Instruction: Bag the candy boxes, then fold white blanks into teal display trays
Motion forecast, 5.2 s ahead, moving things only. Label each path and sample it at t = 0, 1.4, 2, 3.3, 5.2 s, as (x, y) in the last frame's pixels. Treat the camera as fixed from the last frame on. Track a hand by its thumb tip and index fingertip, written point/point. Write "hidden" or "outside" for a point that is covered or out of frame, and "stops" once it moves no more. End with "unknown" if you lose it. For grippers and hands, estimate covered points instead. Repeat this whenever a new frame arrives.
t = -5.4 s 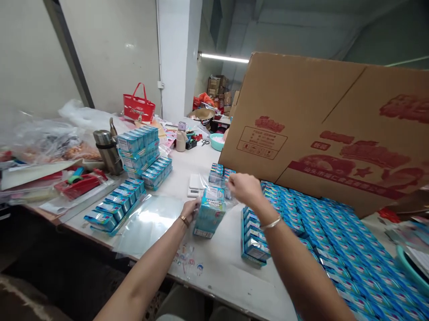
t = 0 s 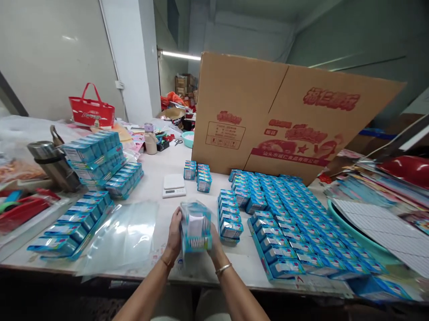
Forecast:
teal tray of candy boxes: (196, 228) (183, 197) (186, 201) (187, 238) (96, 155)
clear plastic bag: (196, 226) (183, 199) (186, 203) (187, 240) (96, 155)
left hand: (183, 211)/(185, 205) (181, 207)/(182, 210) (184, 203)/(184, 207) (188, 285)/(181, 258) (117, 207)/(118, 194)
right hand: (203, 216)/(196, 214) (200, 207)/(201, 215) (201, 203)/(199, 208) (200, 283)/(203, 260) (131, 165)/(137, 164)

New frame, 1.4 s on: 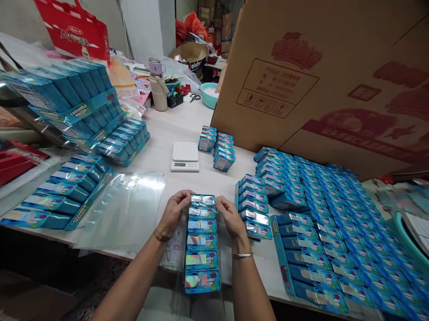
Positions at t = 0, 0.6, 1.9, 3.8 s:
teal tray of candy boxes: (202, 243) (209, 257) outside (8, 97)
clear plastic bag: (202, 248) (209, 263) outside (8, 97)
left hand: (192, 197)/(191, 200) (195, 191)/(195, 196) (193, 295)/(186, 262) (94, 194)/(96, 172)
right hand: (217, 201)/(216, 210) (219, 194)/(214, 198) (208, 298)/(214, 270) (121, 125)/(132, 123)

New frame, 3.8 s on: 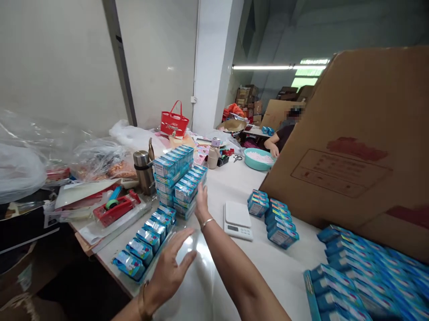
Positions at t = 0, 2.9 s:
teal tray of candy boxes: (190, 185) (213, 209)
clear plastic bag: (190, 185) (213, 209)

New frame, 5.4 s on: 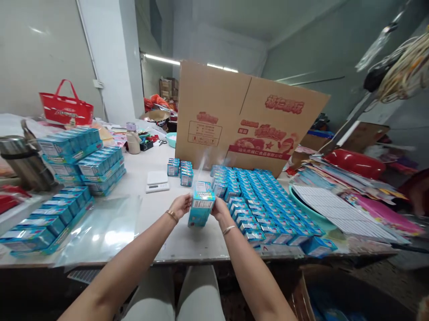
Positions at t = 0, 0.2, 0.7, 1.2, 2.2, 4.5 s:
teal tray of candy boxes: (201, 204) (201, 203) (201, 204) (197, 216) (199, 221) (96, 149)
clear plastic bag: (202, 196) (201, 196) (201, 200) (196, 222) (199, 223) (96, 149)
left hand: (193, 194)/(191, 199) (193, 199)/(190, 206) (189, 207)/(186, 210) unknown

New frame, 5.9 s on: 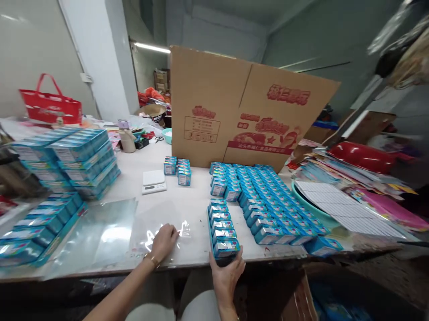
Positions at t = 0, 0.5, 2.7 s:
clear plastic bag: (161, 235) (155, 237) outside
left hand: (177, 229)/(175, 234) (151, 215)/(145, 208) (212, 270)/(219, 268)
right hand: (214, 250)/(245, 247) (165, 257)/(167, 239) (253, 257)/(253, 263)

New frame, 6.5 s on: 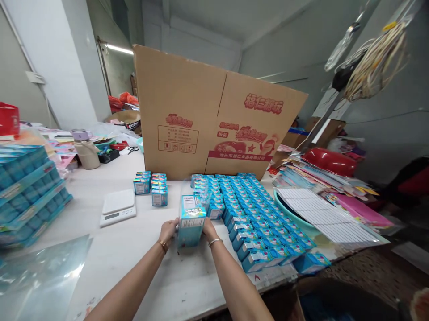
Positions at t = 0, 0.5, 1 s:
teal tray of candy boxes: (191, 221) (192, 221) (185, 245)
clear plastic bag: (191, 216) (192, 216) (186, 250)
right hand: (195, 216)/(197, 220) (200, 222)/(200, 220) (195, 226)/(191, 221)

